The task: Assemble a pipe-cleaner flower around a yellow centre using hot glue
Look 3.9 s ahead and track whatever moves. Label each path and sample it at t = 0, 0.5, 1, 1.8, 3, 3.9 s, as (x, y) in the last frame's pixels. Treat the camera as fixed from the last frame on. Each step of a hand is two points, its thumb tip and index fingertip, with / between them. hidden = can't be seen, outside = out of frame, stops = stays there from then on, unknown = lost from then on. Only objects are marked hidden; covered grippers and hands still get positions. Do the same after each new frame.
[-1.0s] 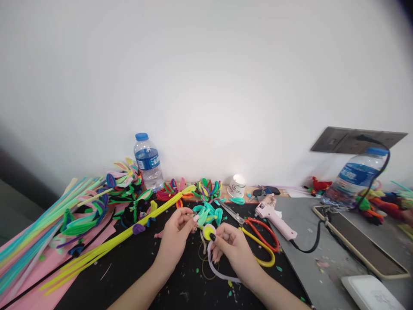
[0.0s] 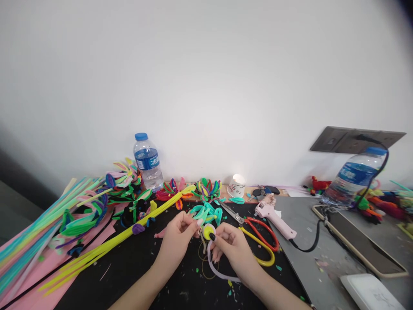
left hand: (201, 219)/(195, 229) (198, 216)/(190, 218) (198, 215)/(197, 211) (196, 219)/(194, 200) (201, 218)/(200, 212) (210, 232)/(213, 226)

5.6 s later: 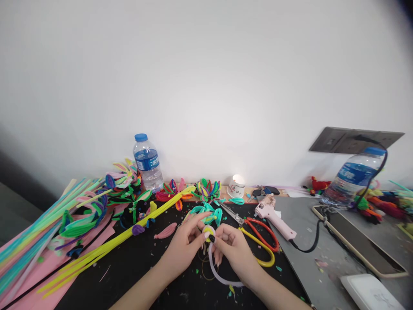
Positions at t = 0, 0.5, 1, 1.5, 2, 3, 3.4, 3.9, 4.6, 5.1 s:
yellow flower centre with pale lilac pipe cleaner: (209, 233) (209, 234) (209, 234) (209, 235) (209, 235) (205, 227) (203, 225) (210, 236) (208, 233) (208, 231)
left hand: (209, 233)/(213, 222) (208, 233)/(215, 224) (208, 234)/(216, 228) (208, 233)/(216, 227) (208, 234)/(215, 228) (205, 222)/(200, 218) (205, 221)/(201, 218) (212, 231)/(208, 231) (210, 228)/(207, 226) (208, 227)/(205, 224)
right hand: (211, 235)/(214, 241) (210, 235)/(215, 242) (210, 236)/(215, 241) (210, 235)/(215, 241) (210, 236)/(215, 241) (224, 229)/(220, 229) (227, 224)/(223, 226) (235, 217)/(229, 217) (259, 208)/(260, 191) (274, 220)/(276, 215)

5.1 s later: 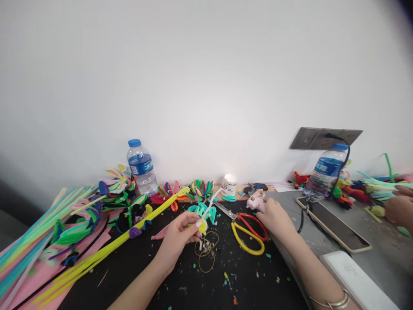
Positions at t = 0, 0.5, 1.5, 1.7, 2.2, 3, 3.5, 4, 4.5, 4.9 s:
pink hot glue gun: (260, 204) (259, 196) (238, 217) (238, 216) (238, 216) stops
right hand: (262, 212)/(264, 208) (253, 202)/(251, 198) (231, 226)/(233, 231) (231, 226)/(234, 230) (232, 226)/(235, 230) (234, 228)/(235, 235) (233, 227)/(235, 229) (233, 231)/(237, 237) (233, 226)/(236, 232) (234, 228)/(236, 233)

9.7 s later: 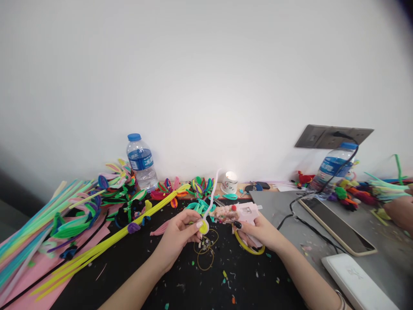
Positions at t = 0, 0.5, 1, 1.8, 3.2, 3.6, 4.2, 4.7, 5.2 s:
yellow flower centre with pale lilac pipe cleaner: (204, 227) (204, 227) (203, 227) (204, 228) (204, 228) (210, 239) (203, 225) (201, 222) (201, 222)
pink hot glue gun: (243, 214) (240, 217) (245, 212) (244, 213) (264, 202) (267, 206) stops
left hand: (204, 222)/(201, 220) (205, 222)/(202, 220) (204, 222)/(201, 220) (205, 223)/(202, 221) (204, 223)/(202, 220) (210, 234)/(209, 231) (203, 221)/(202, 219) (201, 218)/(199, 215) (201, 220)/(199, 214)
right hand: (234, 223)/(236, 225) (231, 226)/(233, 225) (236, 220)/(238, 225) (235, 221)/(240, 226) (267, 206)/(272, 203) (236, 215)/(224, 206) (230, 224)/(225, 226) (223, 232)/(219, 236) (218, 237)/(216, 243)

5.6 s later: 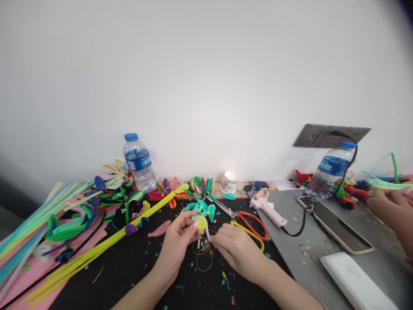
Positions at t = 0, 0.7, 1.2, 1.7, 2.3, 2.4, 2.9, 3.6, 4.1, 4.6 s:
yellow flower centre with pale lilac pipe cleaner: (201, 224) (203, 223) (209, 228) (210, 226) (211, 226) (214, 221) (217, 217) (211, 231) stops
left hand: (201, 222)/(199, 215) (201, 223)/(197, 213) (206, 226)/(202, 218) (208, 226)/(204, 217) (209, 232)/(206, 214) (209, 231)/(206, 213) (195, 214)/(193, 225) (209, 234)/(208, 220) stops
right hand: (214, 241)/(213, 250) (213, 236)/(212, 239) (209, 233)/(212, 236) (211, 229)/(214, 233) (213, 229)/(213, 230) (216, 225)/(216, 226) (219, 222)/(221, 223) (213, 237)/(213, 238) stops

